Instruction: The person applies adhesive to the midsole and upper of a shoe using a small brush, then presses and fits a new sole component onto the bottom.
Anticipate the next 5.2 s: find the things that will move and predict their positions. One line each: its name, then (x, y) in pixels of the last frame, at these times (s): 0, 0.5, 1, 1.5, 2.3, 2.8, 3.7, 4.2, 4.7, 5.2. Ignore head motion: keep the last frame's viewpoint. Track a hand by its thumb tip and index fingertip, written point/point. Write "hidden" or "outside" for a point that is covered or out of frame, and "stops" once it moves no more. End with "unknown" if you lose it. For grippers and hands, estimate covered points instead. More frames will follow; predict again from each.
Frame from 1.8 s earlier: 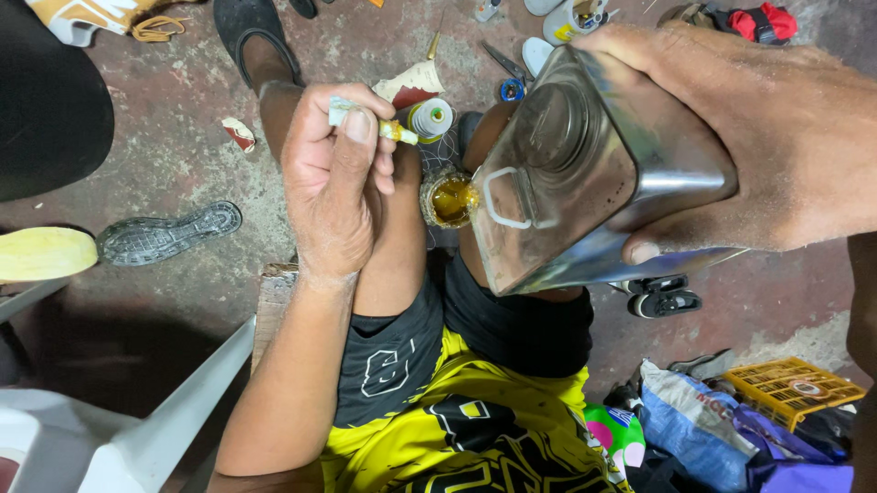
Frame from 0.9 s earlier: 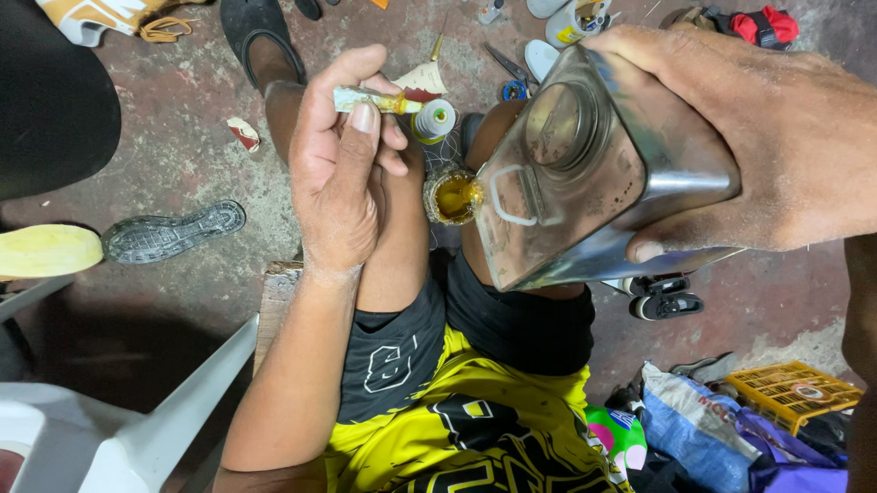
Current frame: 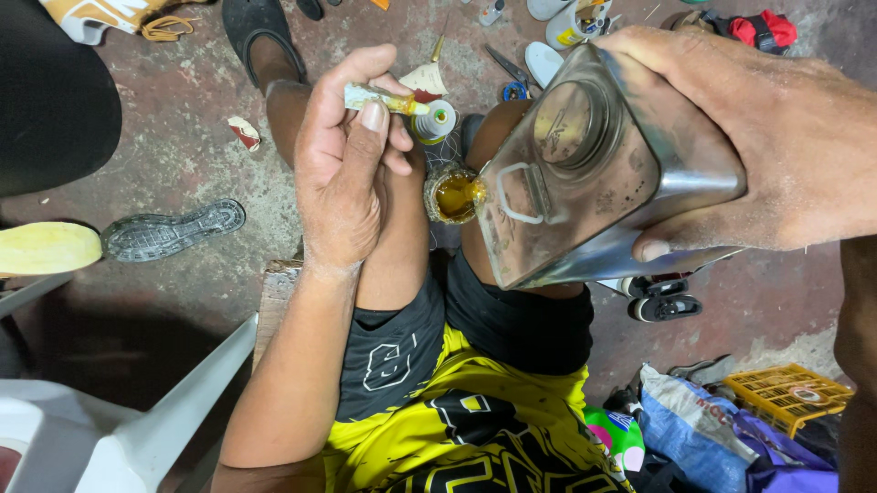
rectangular metal glue can: (604, 166) (606, 169) (628, 167) (631, 168) (630, 171) (709, 185) (690, 128) hidden hidden hidden
small white stopper plug: (385, 101) (393, 104) (440, 182) (459, 187) (459, 192) (534, 146) (717, 48) hidden hidden hidden
small glass glue jar: (454, 196) (454, 196) (454, 196) (454, 196) (454, 196) (447, 182) (358, 168) (343, 152) (348, 141) (432, 101)
wooden applicator stick: hidden hidden hidden hidden hidden hidden (525, 142) (525, 142) (525, 142) (529, 124)
left hand: (376, 110)/(384, 67) (384, 112)/(389, 67) (437, 192)/(447, 165) (454, 198)/(472, 165) (468, 237)/(431, 144) (421, 221)/(410, 143) (346, 209)/(323, 133) (345, 198)/(316, 127) (347, 187)/(322, 118) (401, 172)/(387, 78)
right hand: (651, 253)/(613, 36) (657, 252)/(622, 41) (679, 259)/(652, 43) (679, 257)/(657, 39) (673, 253)/(636, 33) (673, 272)/(770, 77) (672, 146)/(726, 135) unknown

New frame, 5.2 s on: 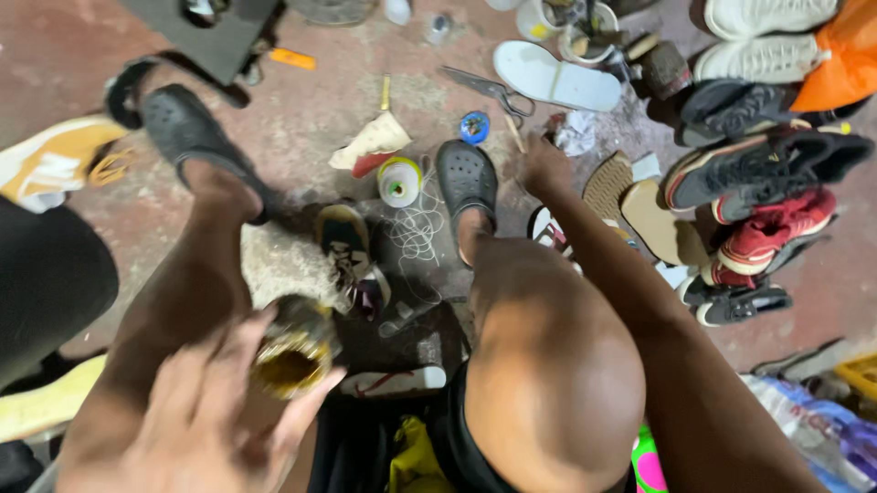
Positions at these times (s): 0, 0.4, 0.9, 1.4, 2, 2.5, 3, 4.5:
small glass glue jar: (295, 348) (327, 393) (380, 476) hidden hidden hidden outside (338, 465)
wooden applicator stick: (518, 138) (498, 182) (401, 398) hidden hidden hidden (541, 440) (553, 462)
multicolored sneaker with metal clip: (351, 260) (351, 260) (351, 260) (351, 260) (345, 266) (238, 244) (28, 490) (126, 491)
left hand: (305, 398)/(248, 329) (352, 389)/(276, 322) (410, 426)/(275, 448) (309, 269)/(290, 282) (382, 307)/(357, 311) (242, 328)/(271, 304) outside outside
right hand: (510, 153)/(527, 136) (647, 135)/(622, 124) (362, 484)/(353, 429) (480, 309)/(521, 301) (496, 327)/(550, 323) (439, 309)/(505, 301) outside/(403, 460) outside/(503, 454)

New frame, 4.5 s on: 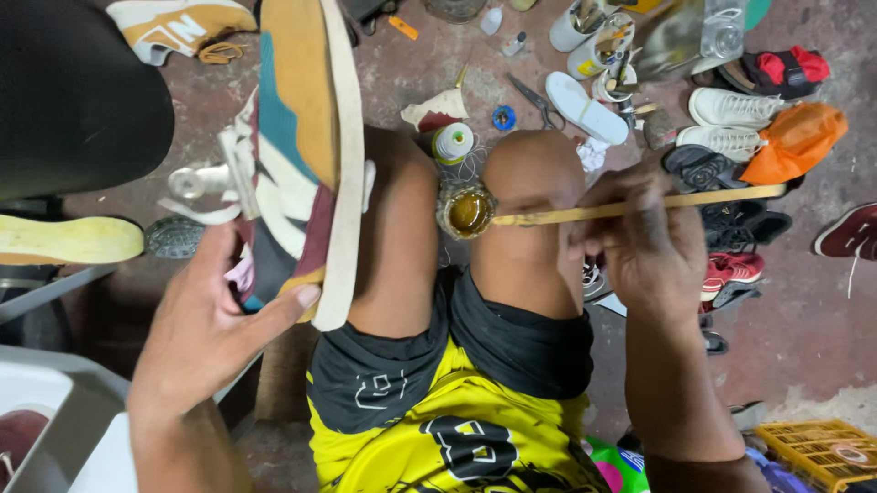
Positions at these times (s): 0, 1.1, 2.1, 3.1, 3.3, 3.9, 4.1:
wooden applicator stick: (639, 207) (550, 164) hidden (617, 188) stops
multicolored sneaker with metal clip: (299, 164) (353, 181) (349, 181) (355, 180) (355, 179) (375, 190) (376, 186)
left hand: (313, 296)/(274, 199) (328, 257)/(289, 212) (308, 245)/(304, 181) (316, 229)/(309, 184) (319, 231)/(311, 182) (338, 252)/(304, 186) (349, 256)/(300, 193)
right hand: (655, 187)/(608, 194) (518, 173)/(513, 177) unknown

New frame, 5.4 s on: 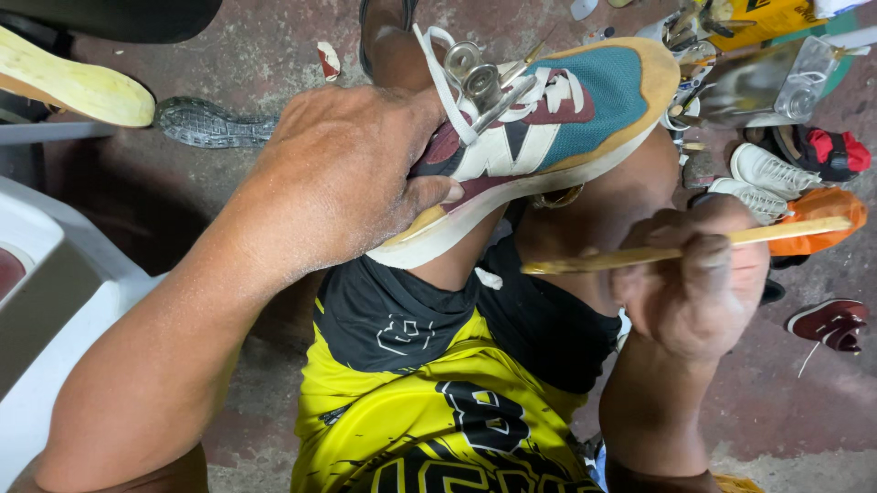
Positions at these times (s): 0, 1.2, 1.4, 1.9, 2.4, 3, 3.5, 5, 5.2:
wooden applicator stick: (685, 248) (636, 197) (658, 212) (606, 201) (636, 187) (572, 213) (581, 218) hidden hidden
left hand: (452, 191)/(437, 132) (445, 179)/(440, 109) (447, 182)/(444, 102) (450, 180)/(450, 100) (450, 182)/(452, 99) (450, 176)/(446, 105) (450, 178)/(459, 102) (445, 177)/(445, 97) (447, 181)/(451, 102)
right hand: (720, 247)/(678, 244) (615, 200)/(597, 193) (637, 226)/(613, 207) (557, 209)/(550, 204) (569, 188)/(564, 184) (520, 226)/(519, 214) (533, 219)/(532, 210) outside/(866, 245) (756, 240)/(732, 246)

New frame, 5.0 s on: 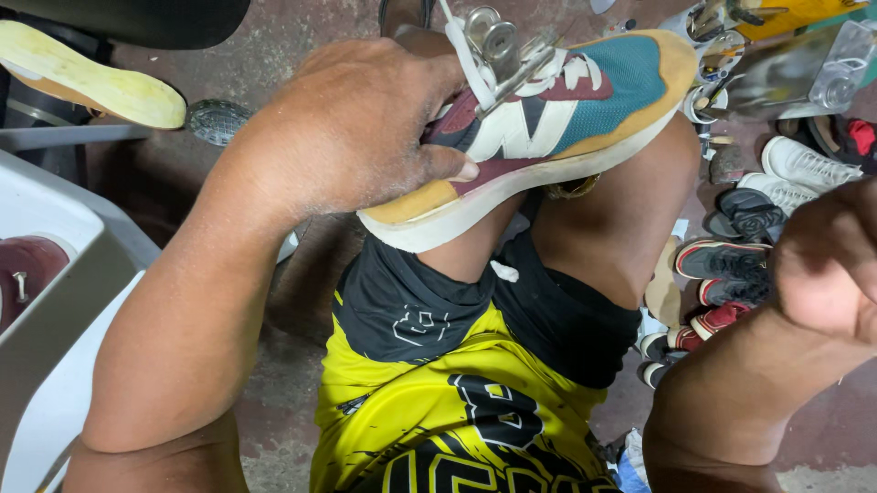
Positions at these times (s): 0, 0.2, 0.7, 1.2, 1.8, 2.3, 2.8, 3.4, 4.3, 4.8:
wooden applicator stick: hidden hidden (586, 199) (600, 206) (663, 188) (604, 209) (627, 223) (731, 191) (617, 190) (876, 289)
multicolored sneaker with metal clip: (532, 133) (529, 136) (536, 133) (534, 132) (535, 132) (535, 129) (534, 130) (512, 128) (502, 113) (504, 118)
left hand: (463, 171)/(463, 92) (465, 175)/(470, 97) (467, 171)/(460, 102) (466, 171)/(465, 98) (467, 167)/(464, 95) (470, 171)/(468, 92) (468, 170)/(471, 90) (442, 162)/(441, 97) (437, 147)/(446, 103) (439, 148)/(429, 97)
right hand: outside (778, 230)/(753, 236) (560, 201)/(552, 202) (560, 205)/(559, 203) (650, 184)/(629, 181) (569, 201)/(564, 201) (579, 206)/(580, 204) (828, 181)/(773, 183) (593, 185)/(599, 179) (846, 198)/(841, 191)

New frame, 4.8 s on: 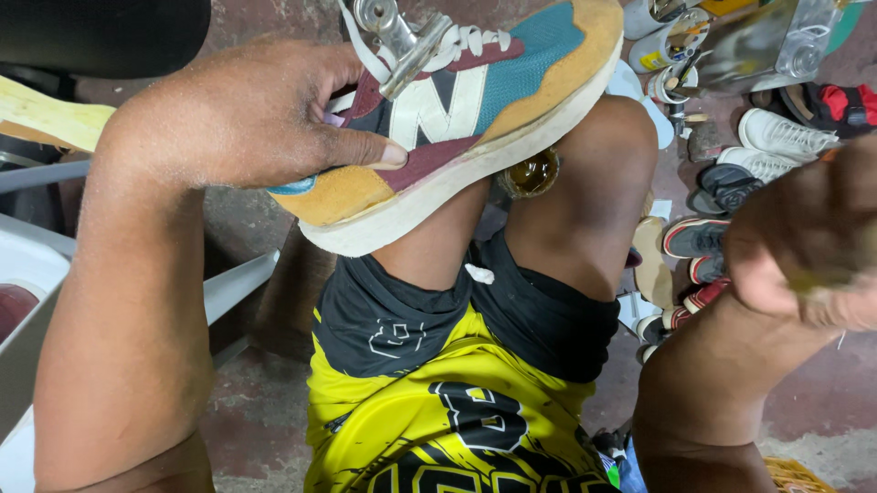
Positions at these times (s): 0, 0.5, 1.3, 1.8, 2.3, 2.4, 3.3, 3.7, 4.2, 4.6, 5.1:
wooden applicator stick: (819, 260) (607, 182) (630, 167) (631, 218) (644, 153) (708, 158) (563, 178) (603, 163) (632, 168) (635, 181) (603, 225)
left hand: (386, 157)/(373, 106) (389, 157)/(375, 100) (391, 156)/(378, 106) (382, 164)/(377, 112) (383, 153)/(384, 101) (387, 162)/(388, 105) (399, 172)/(384, 113) (400, 170)/(385, 111) (395, 164)/(375, 111) stops
right hand: (783, 170)/(777, 164) (573, 172)/(569, 178) (601, 152)/(592, 155) (584, 197)/(592, 194) (617, 161)/(609, 161) (687, 167)/(673, 168) (538, 182)/(529, 183) (564, 160)/(553, 161) (575, 154)/(569, 157) (575, 166)/(571, 164) (552, 192)/(561, 190)

